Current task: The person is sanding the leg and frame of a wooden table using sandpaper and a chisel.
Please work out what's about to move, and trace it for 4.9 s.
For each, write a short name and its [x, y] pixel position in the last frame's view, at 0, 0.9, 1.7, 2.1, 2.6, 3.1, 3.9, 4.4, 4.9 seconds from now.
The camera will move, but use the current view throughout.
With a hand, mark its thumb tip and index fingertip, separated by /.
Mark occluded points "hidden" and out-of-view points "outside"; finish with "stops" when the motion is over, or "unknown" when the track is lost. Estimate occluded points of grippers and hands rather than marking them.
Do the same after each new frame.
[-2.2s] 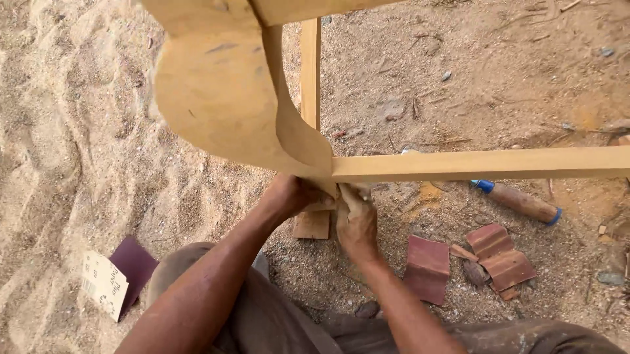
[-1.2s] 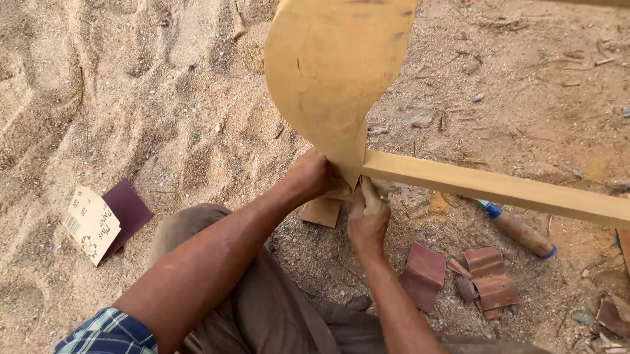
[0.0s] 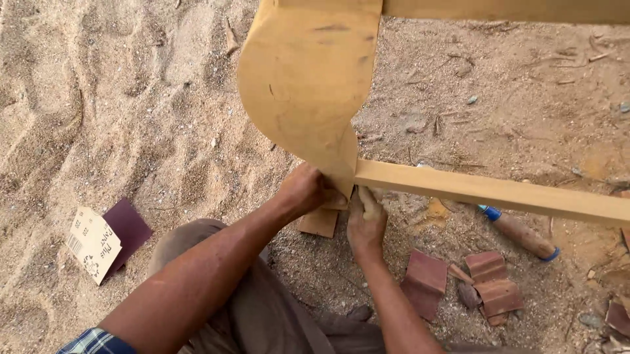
small folded piece of reddish sandpaper: [355, 193] [355, 198] [365, 196] [358, 199] [364, 200] [356, 209] [368, 195] [361, 207] [358, 204]
left hand: [342, 201]/[339, 185] [339, 201]/[340, 181] [346, 208]/[341, 183] [347, 206]/[340, 182] [350, 205]/[341, 179] [348, 206]/[342, 175] [349, 204]/[341, 168] stops
right hand: [357, 195]/[354, 180] [355, 197]/[353, 185] [361, 210]/[362, 181] [356, 204]/[361, 185] [362, 200]/[366, 180] [353, 220]/[358, 197] [364, 191]/[364, 182] [359, 221]/[362, 199] [357, 218]/[362, 197]

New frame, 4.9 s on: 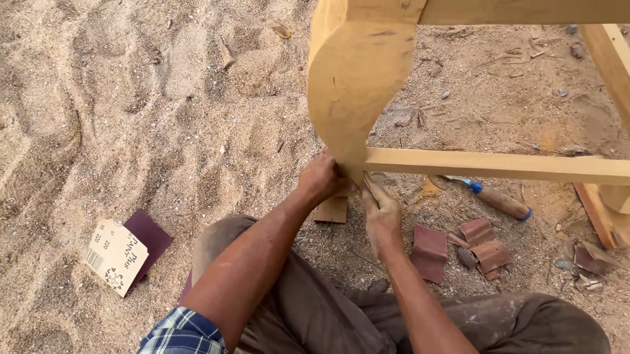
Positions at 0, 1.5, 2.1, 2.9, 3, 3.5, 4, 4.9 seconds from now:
right hand: [364, 193]/[365, 176] [363, 194]/[363, 176] [359, 199]/[356, 186] [358, 191]/[356, 180] [360, 200]/[356, 188] [356, 188]/[351, 180] stops

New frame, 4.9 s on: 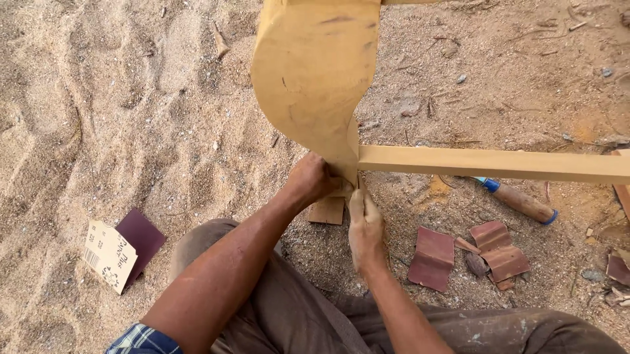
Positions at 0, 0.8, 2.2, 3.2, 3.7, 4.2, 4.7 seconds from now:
small folded piece of reddish sandpaper: [358, 184] [364, 189] [356, 177] [357, 167] [356, 168] [365, 162] [355, 167]
left hand: [346, 184]/[343, 165] [346, 192]/[335, 160] [335, 178]/[337, 165] stops
right hand: [358, 194]/[355, 185] [375, 187]/[376, 176] [360, 192]/[355, 178] [363, 167]/[351, 167] [360, 181]/[354, 170] [370, 167]/[367, 162] [364, 168]/[357, 176]

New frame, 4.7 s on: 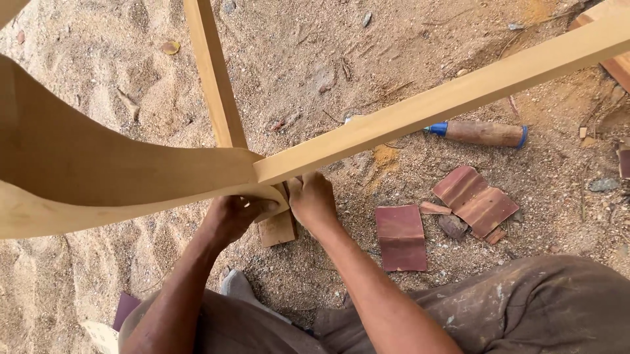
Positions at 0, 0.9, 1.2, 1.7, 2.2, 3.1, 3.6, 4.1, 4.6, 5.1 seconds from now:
small folded piece of reddish sandpaper: [287, 185] [290, 183] [287, 181] [291, 182] [291, 190] [288, 198] [283, 198] stops
right hand: [296, 181]/[295, 191] [294, 186]/[292, 186] [289, 185]/[291, 185] [293, 180]/[291, 180] [291, 198]/[287, 191] [297, 210]/[293, 189] [288, 211]/[283, 187] [289, 210]/[286, 186] [288, 206]/[286, 187] [288, 212]/[284, 188]

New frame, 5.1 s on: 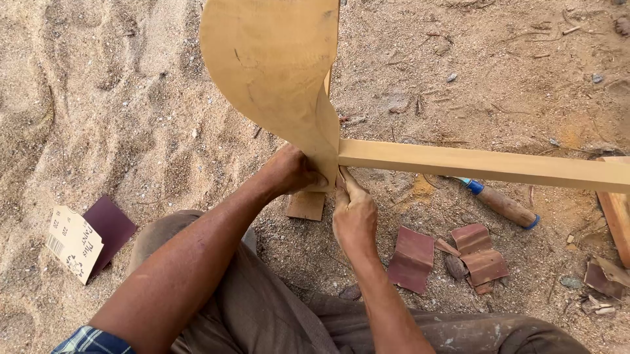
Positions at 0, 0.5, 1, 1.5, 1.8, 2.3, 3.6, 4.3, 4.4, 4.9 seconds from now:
small folded piece of reddish sandpaper: [340, 177] [340, 179] [343, 179] [344, 172] [344, 175] [342, 171] [353, 177] [365, 232] [364, 234] [379, 241]
left hand: [324, 183]/[326, 160] [324, 183]/[327, 158] [323, 181]/[327, 157] [324, 177]/[328, 159] [326, 177]/[329, 158] [322, 178]/[326, 159] [331, 189]/[330, 166] [338, 170]/[327, 136] [338, 175]/[329, 138] [358, 221]/[345, 209]
right hand: [342, 192]/[345, 170] [342, 195]/[345, 171] [345, 196]/[347, 170] [346, 191]/[347, 165] [347, 193]/[347, 166] [345, 186]/[343, 165] [349, 182]/[340, 168] [366, 251]/[373, 223] [365, 255]/[375, 219] [386, 247]/[394, 229]

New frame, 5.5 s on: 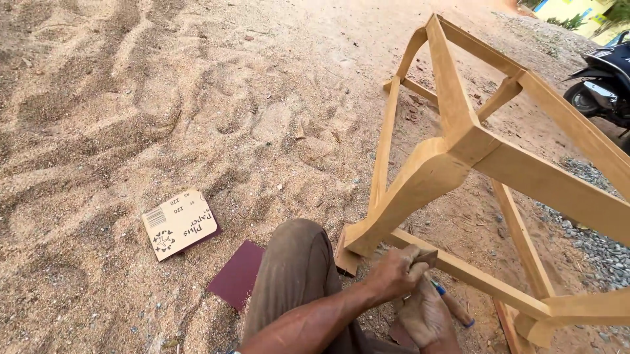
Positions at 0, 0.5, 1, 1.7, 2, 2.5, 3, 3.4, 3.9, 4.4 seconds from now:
small folded piece of reddish sandpaper: [423, 260] [412, 211] [495, 283] [419, 158] [447, 175] [440, 148] [432, 112] [402, 61] [454, 161] [433, 169]
left hand: [426, 266]/[427, 258] [406, 223]/[411, 196] [480, 284]/[490, 270] [410, 177]/[420, 154] [452, 178]/[443, 172] [434, 178]/[427, 169] [422, 126]/[420, 109] [402, 74]/[397, 59] [438, 175]/[451, 159] [437, 182]/[441, 158]
right hand: [422, 274]/[415, 266] [570, 95]/[567, 99] [466, 136]/[464, 147] [475, 99]/[471, 109] [450, 87]/[463, 86] [446, 107]/[462, 91] [439, 88]/[460, 78] [441, 88]/[464, 78] [445, 84]/[465, 75] [438, 78]/[459, 71]

